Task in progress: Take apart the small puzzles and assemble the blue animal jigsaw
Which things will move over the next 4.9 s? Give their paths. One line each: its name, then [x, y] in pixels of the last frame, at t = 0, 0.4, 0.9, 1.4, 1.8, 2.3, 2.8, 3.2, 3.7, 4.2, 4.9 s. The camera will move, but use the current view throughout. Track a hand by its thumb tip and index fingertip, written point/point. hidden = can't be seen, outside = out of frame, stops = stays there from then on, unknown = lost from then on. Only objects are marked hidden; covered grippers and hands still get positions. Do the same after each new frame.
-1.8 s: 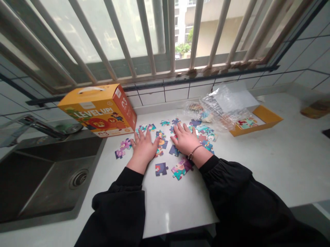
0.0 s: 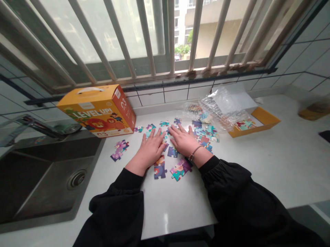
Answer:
left hand: [164, 144]/[163, 133] [164, 144]/[162, 133] [175, 154]/[172, 138] [171, 148]/[165, 135] [183, 155]/[186, 142] [181, 153]/[180, 140] [168, 146]/[165, 137] [177, 151]/[176, 138] [179, 152]/[179, 143] stops
right hand: [172, 137]/[170, 127] [172, 136]/[178, 125] [175, 137]/[179, 126] [190, 147]/[195, 133] [194, 143]/[201, 132] [187, 148]/[187, 136] [188, 143]/[195, 131] [187, 141]/[193, 131] [190, 131]/[193, 124] [178, 131]/[184, 121] [168, 129]/[170, 122]

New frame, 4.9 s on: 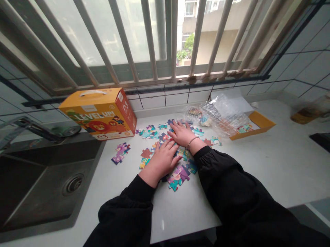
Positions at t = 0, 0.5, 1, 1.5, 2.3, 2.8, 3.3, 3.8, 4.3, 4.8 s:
pink and teal joined puzzle pieces: [178, 178] [178, 178] [178, 178] [178, 178] [176, 181] [177, 183] [179, 187] [178, 193] stops
pink puzzle piece with bird head: [117, 158] [117, 158] [117, 158] [117, 158] [117, 158] [117, 158] [115, 151] [181, 176] [178, 180] [177, 182]
left hand: [180, 156]/[179, 146] [180, 156]/[178, 144] [174, 151]/[171, 140] [172, 149]/[169, 137] [168, 185]/[171, 169] [133, 159]/[137, 151] [122, 150]/[119, 146] [178, 173]/[173, 173] [174, 178]/[173, 177] [171, 182]/[170, 181]
right hand: [168, 132]/[171, 125] [192, 150]/[195, 137] [205, 161]/[209, 146] [215, 157]/[227, 147] [192, 190]/[182, 173] [188, 202]/[177, 189] [189, 209]/[179, 198] [189, 191]/[183, 174] [187, 184]/[181, 179] [185, 192]/[178, 188]

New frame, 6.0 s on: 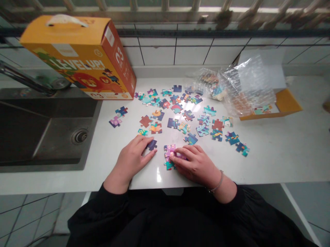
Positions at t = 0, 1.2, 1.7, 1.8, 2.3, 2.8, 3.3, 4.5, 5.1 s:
pink and purple feather puzzle piece: [115, 121] [115, 121] [115, 121] [115, 121] [115, 121] [115, 121] [115, 121] [117, 122] [165, 134]
left hand: [154, 149]/[153, 140] [163, 158]/[165, 157] [164, 157]/[166, 156] [164, 157]/[166, 155] [164, 157]/[167, 154] [164, 157]/[167, 155] [168, 162]/[173, 159] [121, 125]/[113, 122] [168, 136]/[159, 130]
right hand: [177, 164]/[170, 158] [177, 165]/[171, 158] [176, 165]/[170, 159] [176, 165]/[170, 159] [179, 163]/[171, 157] [182, 157]/[178, 156] [183, 157]/[180, 159] [185, 151]/[182, 146] [186, 152]/[186, 144]

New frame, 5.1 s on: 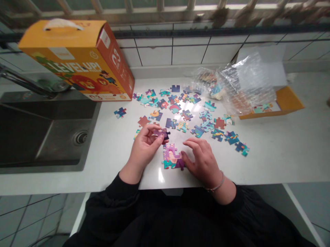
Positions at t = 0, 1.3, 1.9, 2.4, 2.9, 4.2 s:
pink and purple feather puzzle piece: [161, 134] [179, 148] [179, 150] [185, 149] stops
dark purple puzzle piece with orange spot: [148, 142] [148, 142] [148, 142] [148, 142] [150, 144] [158, 140]
yellow, teal and brown puzzle piece: [140, 136] [140, 136] [140, 136] [139, 135] [140, 137] [133, 137]
left hand: [165, 137]/[157, 131] [171, 145]/[169, 148] [170, 143]/[168, 146] [142, 140]/[142, 132] [149, 148]/[142, 145] [153, 147]/[155, 145]
right hand: [184, 152]/[183, 144] [182, 153]/[180, 147] [185, 153]/[181, 146] [191, 155]/[184, 151] [183, 163]/[178, 162] [199, 142]/[195, 139]

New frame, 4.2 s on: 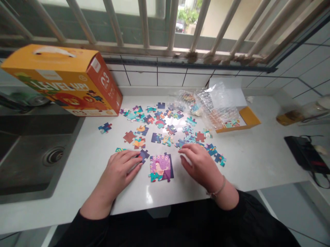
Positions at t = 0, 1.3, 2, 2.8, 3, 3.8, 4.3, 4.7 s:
teal and green edge puzzle piece: [211, 150] [170, 190] stops
turquoise puzzle piece: [191, 121] [191, 121] [191, 121] [191, 121] [191, 121] [163, 175] [164, 188] [165, 188]
dark purple puzzle piece with orange spot: [144, 156] [137, 155] stops
left hand: [138, 164]/[141, 161] [160, 179]/[163, 172] [164, 179]/[163, 171] [166, 176]/[166, 170] [166, 177]/[165, 169] [157, 174]/[160, 166] [161, 196]/[164, 184] [160, 192]/[164, 188]
right hand: [182, 156]/[179, 154] [178, 193]/[173, 191] [178, 195]/[172, 190] [194, 135]/[192, 130] [195, 125]/[192, 118] [172, 180]/[170, 164] [170, 196]/[168, 180] [172, 196]/[171, 187]

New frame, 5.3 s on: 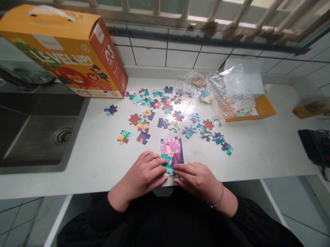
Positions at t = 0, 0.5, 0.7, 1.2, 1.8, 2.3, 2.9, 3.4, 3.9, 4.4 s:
yellow and green patterned puzzle piece: [173, 126] [173, 126] [173, 126] [173, 126] [173, 126] [174, 126] [184, 132] [188, 146] [186, 151] [179, 172]
left hand: [165, 175]/[167, 173] [167, 176]/[170, 169] [167, 176]/[170, 170] [167, 171]/[170, 167] [168, 169]/[171, 164] [168, 169]/[170, 165] [169, 169]/[169, 164] [169, 166]/[170, 162] stops
right hand: [176, 180]/[174, 173] [184, 172]/[179, 170] [182, 173]/[176, 172] [187, 163]/[183, 162] [199, 142]/[198, 136] [175, 131]/[173, 123] [181, 129]/[182, 130] [192, 151]/[193, 152] [189, 156]/[188, 150] [187, 178]/[182, 175]

